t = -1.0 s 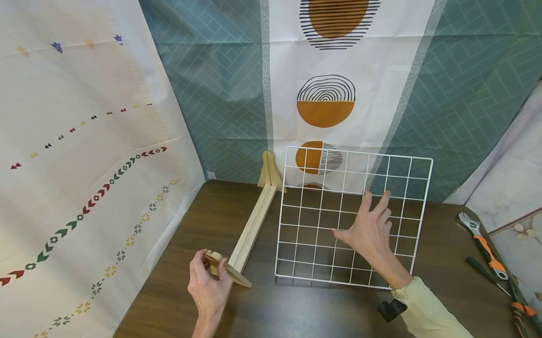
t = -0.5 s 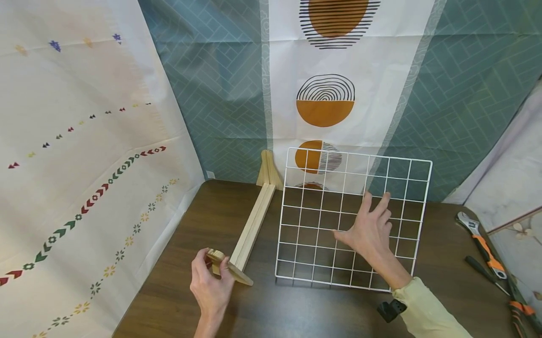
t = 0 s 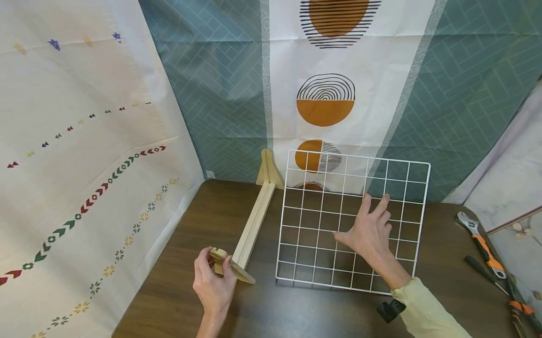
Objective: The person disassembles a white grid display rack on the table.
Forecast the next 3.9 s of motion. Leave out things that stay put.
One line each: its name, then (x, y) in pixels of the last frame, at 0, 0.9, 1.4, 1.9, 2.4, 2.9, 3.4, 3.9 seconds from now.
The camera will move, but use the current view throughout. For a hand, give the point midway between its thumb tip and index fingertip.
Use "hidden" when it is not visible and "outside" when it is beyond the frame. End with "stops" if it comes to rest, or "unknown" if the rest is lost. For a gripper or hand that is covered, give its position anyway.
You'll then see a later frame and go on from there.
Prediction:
white wire grid panel: (351, 222) (351, 224) (345, 226) (342, 230) (340, 232) (341, 235) (338, 235) (336, 238)
right hand: (350, 214) (348, 214) (342, 214) (339, 215) (336, 219) (336, 221) (334, 222) (331, 224)

